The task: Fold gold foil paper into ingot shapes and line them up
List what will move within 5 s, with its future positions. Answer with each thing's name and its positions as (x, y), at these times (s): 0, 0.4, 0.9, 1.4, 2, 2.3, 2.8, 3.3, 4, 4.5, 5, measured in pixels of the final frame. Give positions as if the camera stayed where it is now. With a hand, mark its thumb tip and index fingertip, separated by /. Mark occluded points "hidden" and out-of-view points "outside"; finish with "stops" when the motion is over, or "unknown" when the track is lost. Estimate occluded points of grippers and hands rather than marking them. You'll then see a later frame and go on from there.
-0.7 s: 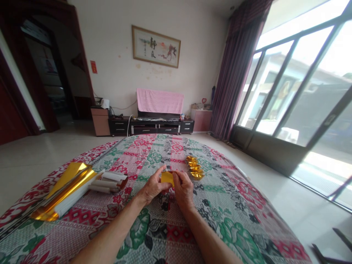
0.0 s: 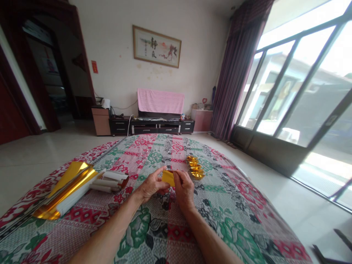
left hand: (170, 184)/(165, 167) (166, 185)/(165, 169) (172, 187)/(167, 169) (163, 185)/(165, 168) (163, 174)/(164, 174) (162, 176)/(164, 175) (160, 187)/(163, 189) (161, 186)/(162, 189) (160, 183)/(161, 188) stops
right hand: (176, 174)/(172, 173) (176, 174)/(173, 174) (175, 174)/(171, 174) (178, 173)/(175, 173) (174, 176)/(170, 174) (175, 177)/(171, 175) (175, 187)/(172, 188) (174, 183)/(173, 188) stops

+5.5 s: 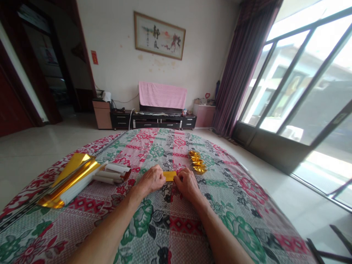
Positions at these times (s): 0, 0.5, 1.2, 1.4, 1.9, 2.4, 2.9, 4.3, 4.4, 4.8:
left hand: (162, 175)/(161, 180) (162, 176)/(160, 181) (162, 177)/(161, 180) (162, 177)/(162, 179) (161, 179)/(166, 181) (162, 180)/(170, 182) (160, 180)/(170, 184) (161, 180)/(163, 182) (161, 179)/(163, 182) (163, 169)/(166, 167)
right hand: (177, 176)/(177, 182) (177, 177)/(178, 182) (177, 177)/(178, 182) (177, 177)/(178, 182) (176, 177)/(175, 178) (175, 178)/(171, 180) (173, 179)/(173, 181) (176, 179)/(172, 182) (175, 179)/(172, 181) (175, 174)/(173, 175)

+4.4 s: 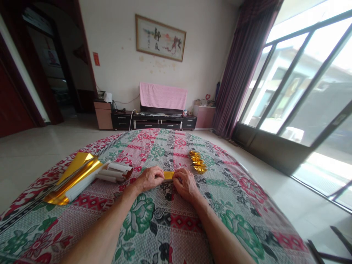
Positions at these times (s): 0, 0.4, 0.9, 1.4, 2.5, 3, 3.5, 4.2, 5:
small gold foil paper sheet: (169, 175) (169, 175) (175, 165) (173, 162) (169, 169) stops
left hand: (162, 178)/(164, 181) (164, 168)/(167, 166) (169, 175)/(176, 166) (167, 172)/(174, 167) (165, 168)/(168, 166) (161, 178)/(168, 178) (158, 177)/(168, 172) (164, 176)/(165, 181) (163, 175)/(161, 180)
right hand: (176, 179)/(173, 180) (176, 173)/(174, 175) (176, 168)/(176, 168) (179, 169)/(179, 163) (177, 176)/(170, 170) (175, 182)/(169, 179) (173, 178)/(168, 176) (175, 177)/(173, 181) (177, 175)/(176, 181)

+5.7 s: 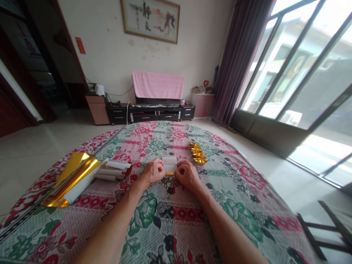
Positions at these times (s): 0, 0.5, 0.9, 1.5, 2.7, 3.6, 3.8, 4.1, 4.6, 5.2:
left hand: (163, 171)/(162, 175) (162, 172)/(164, 171) (162, 171)/(165, 172) (162, 172)/(164, 172) (162, 173)/(165, 168) (163, 172)/(164, 154) (164, 171)/(164, 155) (163, 166)/(165, 155) (160, 166)/(164, 154) (164, 161)/(166, 160)
right hand: (178, 171)/(178, 175) (177, 172)/(174, 172) (177, 174)/(169, 175) (177, 171)/(174, 169) (176, 171)/(175, 159) (178, 168)/(173, 166) (179, 166)/(175, 163) (179, 162)/(176, 161) (178, 162)/(175, 160) (177, 160)/(172, 160)

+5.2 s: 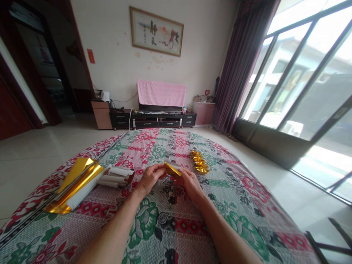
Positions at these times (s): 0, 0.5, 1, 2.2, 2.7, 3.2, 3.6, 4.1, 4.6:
small gold foil paper sheet: (173, 170) (172, 167) (171, 170) (171, 174) (171, 175) (171, 175) (171, 176) stops
right hand: (180, 168)/(174, 168) (177, 173)/(182, 162) (176, 173)/(179, 165) (175, 172)/(173, 172) (176, 172)/(178, 165) (176, 173)/(175, 168) (176, 172)/(175, 173) (177, 172)/(177, 167) (176, 172)/(177, 171)

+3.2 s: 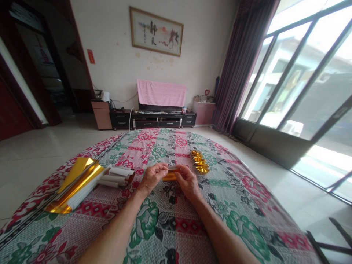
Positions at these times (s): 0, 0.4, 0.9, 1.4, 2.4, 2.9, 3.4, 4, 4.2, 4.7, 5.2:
small gold foil paper sheet: (171, 175) (171, 176) (171, 178) (171, 179) (169, 182) stops
left hand: (167, 171)/(168, 171) (167, 172)/(168, 171) (168, 173)/(168, 171) (167, 173)/(169, 172) (167, 173)/(169, 171) (165, 177)/(170, 176) (162, 177)/(166, 180) (164, 180)/(163, 184) (163, 177)/(163, 182) (162, 176)/(164, 179) (162, 176)/(165, 177)
right hand: (176, 173)/(176, 168) (176, 172)/(176, 173) (177, 172)/(177, 167) (177, 172)/(177, 171) (174, 175)/(174, 172) (176, 179)/(172, 179) (172, 189)/(170, 188) (173, 181)/(172, 185) (175, 178)/(172, 181) stops

